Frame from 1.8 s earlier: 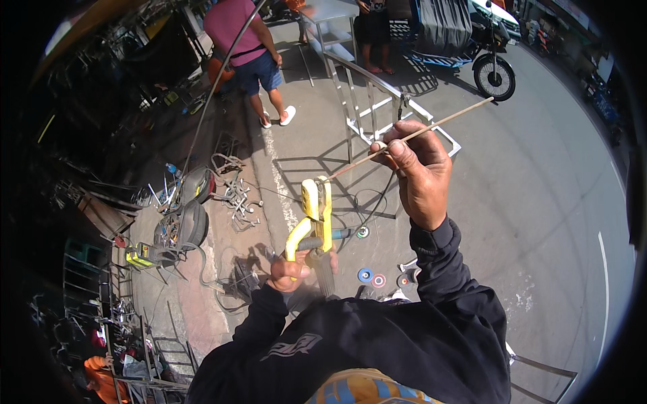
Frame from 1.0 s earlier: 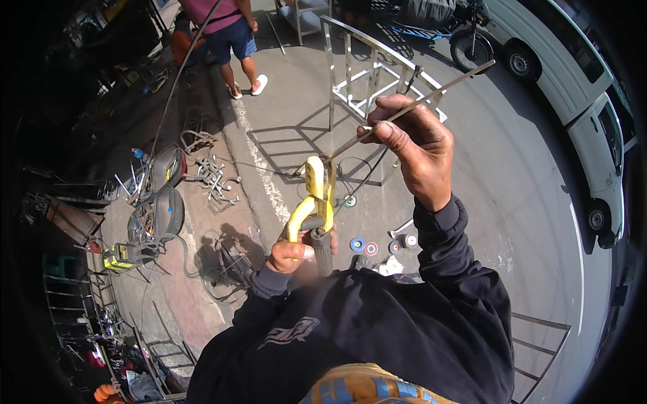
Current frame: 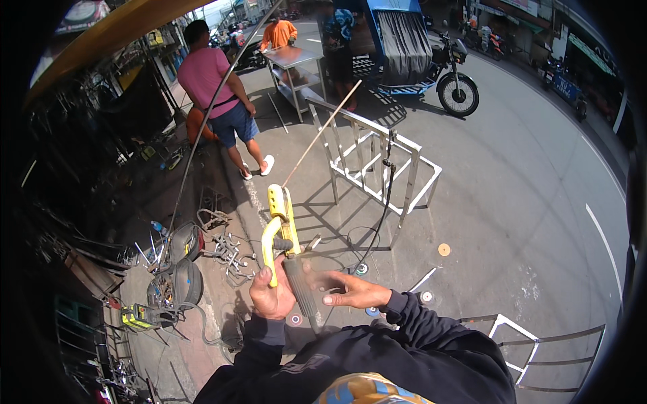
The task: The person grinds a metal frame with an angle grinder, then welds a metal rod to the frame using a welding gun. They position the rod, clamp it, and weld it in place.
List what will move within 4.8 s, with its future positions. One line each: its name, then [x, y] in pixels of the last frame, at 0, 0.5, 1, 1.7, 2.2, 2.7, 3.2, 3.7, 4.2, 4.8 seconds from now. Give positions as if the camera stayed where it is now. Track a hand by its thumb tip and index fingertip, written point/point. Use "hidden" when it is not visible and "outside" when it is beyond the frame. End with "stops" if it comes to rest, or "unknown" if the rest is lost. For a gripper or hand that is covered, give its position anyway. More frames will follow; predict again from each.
yellow electrode holder: [285, 238] [227, 201] [96, 294] [230, 147] [282, 111] [318, 190] [334, 200] [336, 204] [338, 202] [314, 210]
thin welding rod: [322, 132] [249, 56] hidden hidden [349, 88] [360, 149] [363, 163] [366, 167] [367, 167] [355, 177]
left hand: [262, 271]/[298, 246] [179, 273]/[239, 202] [182, 385]/[117, 251] unknown
right hand: [321, 301]/[313, 278] [320, 364]/[311, 356] [315, 323]/[311, 315] [272, 292]/[267, 291] [296, 221]/[281, 209] [334, 216]/[309, 212] [348, 220]/[327, 225] [349, 225]/[330, 228] [354, 222]/[333, 225] [353, 221]/[332, 229]

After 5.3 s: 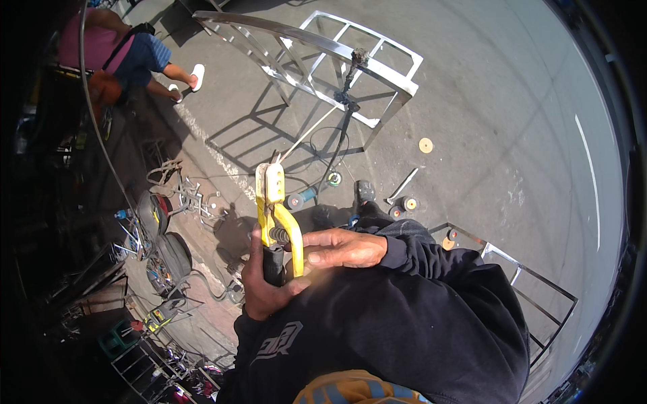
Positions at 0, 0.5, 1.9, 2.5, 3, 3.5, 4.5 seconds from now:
yellow electrode holder: [274, 222] [248, 227] [282, 223] [282, 220] [281, 221] [253, 252] [283, 250]
thin welding rod: [307, 133] [282, 152] [308, 135] [312, 131] [310, 133] [322, 94] [355, 128]
left hand: [308, 283]/[255, 226] [239, 247]/[252, 224] [320, 284]/[263, 229] [317, 282]/[261, 228] [314, 284]/[259, 232] [325, 328]/[239, 284] [316, 343]/[253, 265]
right hand: [310, 258]/[286, 251] [311, 253]/[290, 240] [315, 265]/[289, 254] [312, 262]/[288, 253] [313, 265]/[287, 254] [332, 346]/[251, 275] [344, 341]/[270, 282]

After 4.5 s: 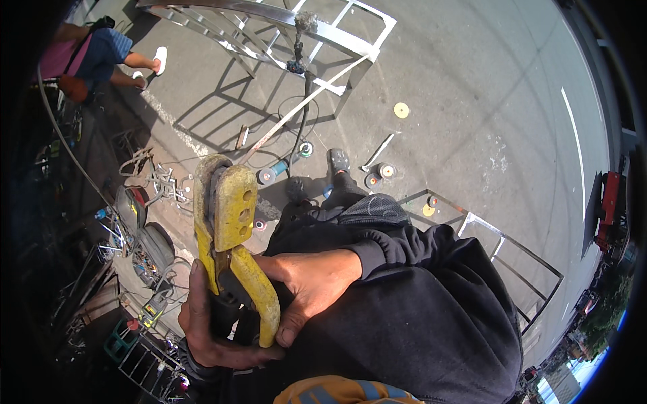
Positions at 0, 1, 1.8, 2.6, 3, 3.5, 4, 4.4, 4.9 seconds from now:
yellow electrode holder: [231, 255] [227, 254] [218, 261] [228, 252] [218, 255] [225, 254] [228, 250] [162, 250] [210, 243]
thin welding rod: [303, 105] [295, 102] [281, 102] [297, 103] [285, 99] [298, 102] [299, 102] [189, 55] [198, 204]
left hand: [281, 343]/[204, 273] [280, 343]/[195, 273] [282, 335]/[196, 293] [283, 345]/[194, 262] [270, 346]/[209, 283] [279, 341]/[196, 274] [276, 344]/[188, 259] [226, 333]/[174, 259] [183, 249]/[202, 235]
right hand: [296, 355]/[221, 290] [288, 350]/[220, 290] [292, 359]/[213, 284] [289, 345]/[217, 278] [286, 349]/[212, 279] [287, 345]/[217, 279] [287, 346]/[217, 280] [269, 341]/[206, 265] [250, 304]/[233, 264]

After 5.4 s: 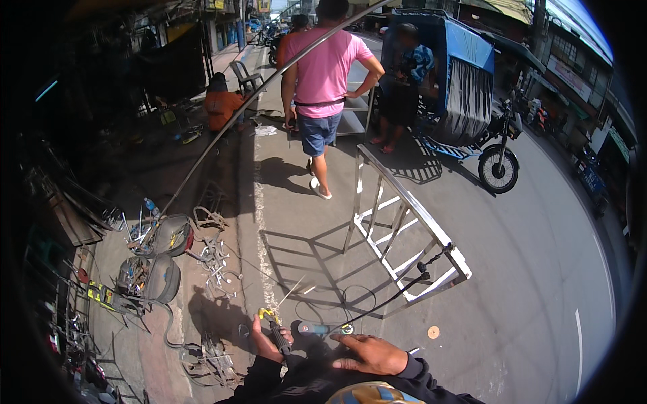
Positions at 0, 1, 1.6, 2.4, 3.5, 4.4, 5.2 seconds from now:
yellow electrode holder: [272, 325] [176, 323] [123, 176] [236, 172] [249, 181] [291, 190] [219, 202]
thin welding rod: [289, 293] [179, 255] [122, 74] [287, 137] [277, 142] [313, 167] [237, 172]
steel chair frame: [402, 227] [402, 227] [402, 227] [406, 234] [412, 227] [419, 219] [351, 239]
left hand: [249, 315]/[277, 327] [151, 335]/[185, 320] [156, 202]/[151, 182] [219, 192]/[233, 178] [246, 203]/[244, 185] [293, 205]/[288, 197] [223, 216]/[221, 208]
right hand: [336, 365]/[335, 336] [387, 310]/[379, 285] [338, 228]/[347, 211] [414, 209]/[427, 210] [444, 195]/[451, 207] [464, 198]/[469, 192] [408, 227]/[408, 220]

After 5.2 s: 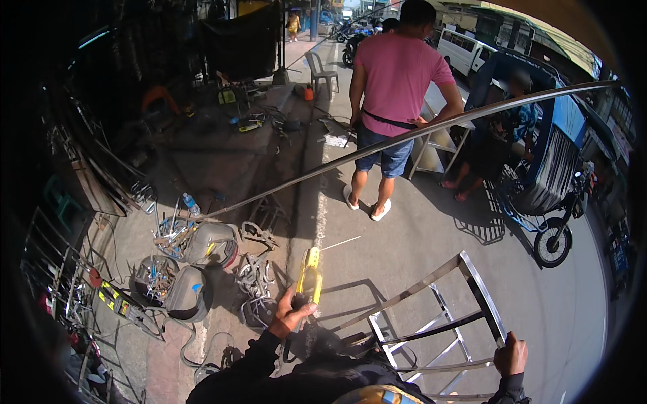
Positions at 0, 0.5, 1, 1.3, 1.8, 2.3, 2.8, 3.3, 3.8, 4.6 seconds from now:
yellow electrode holder: [307, 280] [330, 271] [416, 246] [451, 255] [456, 255] [450, 259] [419, 248] [388, 299] [409, 245] [391, 206]
thin welding rod: [340, 243] [373, 222] [449, 182] [470, 196] [470, 198] [461, 205] [433, 171] [385, 183] [429, 179] [407, 145]
steel chair frame: [435, 328] [456, 314] [478, 290] [491, 279] [501, 271] [501, 270] [490, 290] [478, 307] [487, 307] [486, 287]
left hand: [315, 307]/[307, 284] [330, 309]/[326, 281] [437, 297]/[397, 248] [470, 295]/[434, 255] [474, 289]/[447, 259] [468, 286]/[443, 266] [425, 306]/[417, 254] [405, 342]/[379, 308] [418, 303]/[398, 249] [421, 250]/[376, 211]
right hand: [505, 350]/[508, 344] [536, 304]/[537, 299] [534, 267]/[542, 263] [526, 253]/[535, 253] [525, 248]/[534, 251] [526, 248]/[535, 250] [533, 244]/[541, 249] [538, 245]/[548, 242] [539, 243]/[545, 239] [538, 244]/[539, 257]

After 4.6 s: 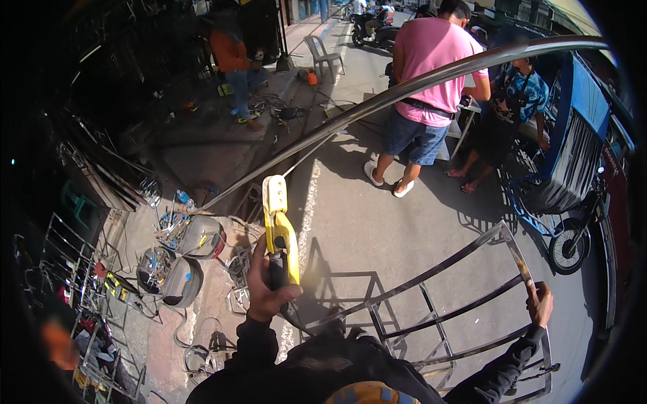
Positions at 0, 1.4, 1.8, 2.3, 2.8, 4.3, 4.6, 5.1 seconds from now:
yellow electrode holder: [279, 232] [342, 301] [396, 314] [430, 314] [434, 313] stops
thin welding rod: [308, 155] [415, 230] [459, 242] [475, 253] stops
steel chair frame: [455, 318] [462, 333] [469, 330] [476, 319] stops
left hand: [301, 291]/[272, 234] [335, 361]/[327, 294] [388, 373]/[376, 309] [420, 367]/[415, 309] stops

